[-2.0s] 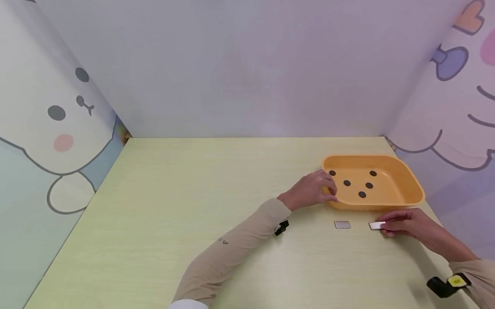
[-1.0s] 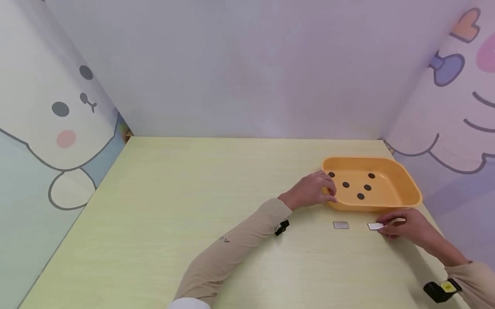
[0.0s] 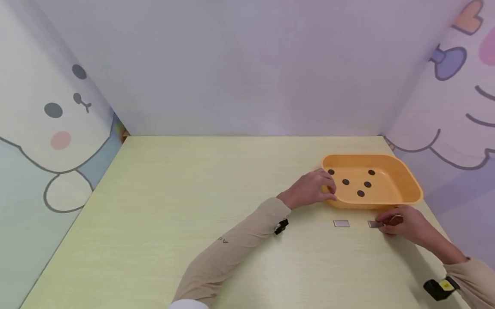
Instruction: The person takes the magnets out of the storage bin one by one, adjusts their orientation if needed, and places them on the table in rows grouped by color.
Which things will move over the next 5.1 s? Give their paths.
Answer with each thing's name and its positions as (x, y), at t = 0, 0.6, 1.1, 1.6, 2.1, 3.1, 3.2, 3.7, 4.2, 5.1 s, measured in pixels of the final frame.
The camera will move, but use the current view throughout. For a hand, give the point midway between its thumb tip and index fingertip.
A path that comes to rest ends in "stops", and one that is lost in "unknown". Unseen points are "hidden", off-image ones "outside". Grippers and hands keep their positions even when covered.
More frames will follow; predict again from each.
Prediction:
right hand: (383, 231) (386, 227) (394, 214) (401, 199) (398, 189) (389, 174) (388, 174) (377, 170) (377, 170) (374, 173)

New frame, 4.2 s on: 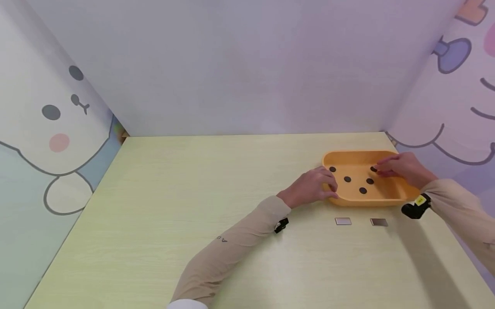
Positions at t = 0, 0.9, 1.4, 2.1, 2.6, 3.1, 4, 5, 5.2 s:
black round magnet: (374, 169) (374, 169) (375, 171) (379, 168) (380, 168) (381, 169) (382, 175) (379, 184) (379, 187)
right hand: (379, 167) (376, 170) (379, 173) (383, 165) (382, 167) (384, 168) (390, 175) (387, 185) (387, 189)

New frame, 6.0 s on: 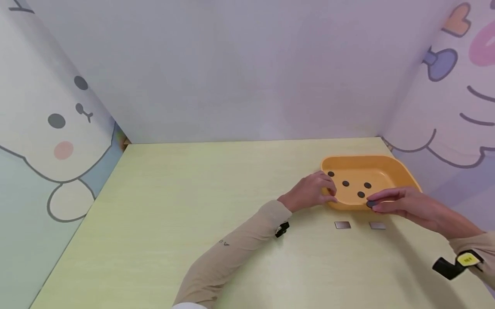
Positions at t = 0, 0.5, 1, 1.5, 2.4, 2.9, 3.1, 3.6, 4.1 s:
black round magnet: (371, 204) (367, 213) (362, 222) (358, 225) (351, 234) (349, 237) (348, 237) stops
right hand: (377, 207) (374, 215) (368, 224) (364, 228) (355, 236) (351, 240) (350, 240) (345, 243) (346, 245)

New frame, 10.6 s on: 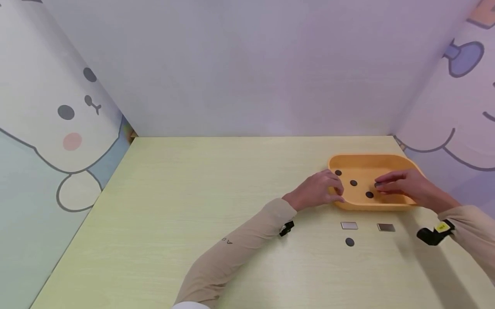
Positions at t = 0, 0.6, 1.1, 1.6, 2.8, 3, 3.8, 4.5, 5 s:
black round magnet: (378, 185) (381, 185) (384, 187) (383, 192) (373, 213) (371, 217) (369, 231) (367, 238) (365, 240)
right hand: (383, 184) (383, 187) (388, 188) (388, 193) (379, 216) (375, 219) (374, 235) (369, 241) (367, 244)

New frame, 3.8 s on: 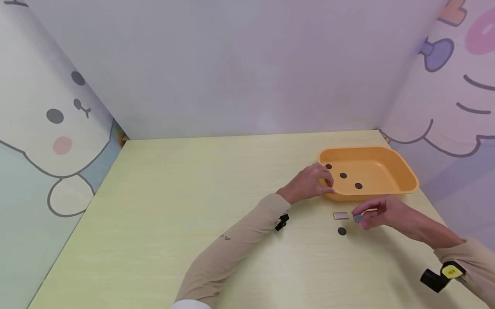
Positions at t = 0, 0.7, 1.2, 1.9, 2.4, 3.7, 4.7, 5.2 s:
black round magnet: (358, 219) (356, 226) stops
right hand: (363, 222) (359, 229) (356, 233) (356, 235) (359, 229) (380, 188) (375, 178) (368, 181)

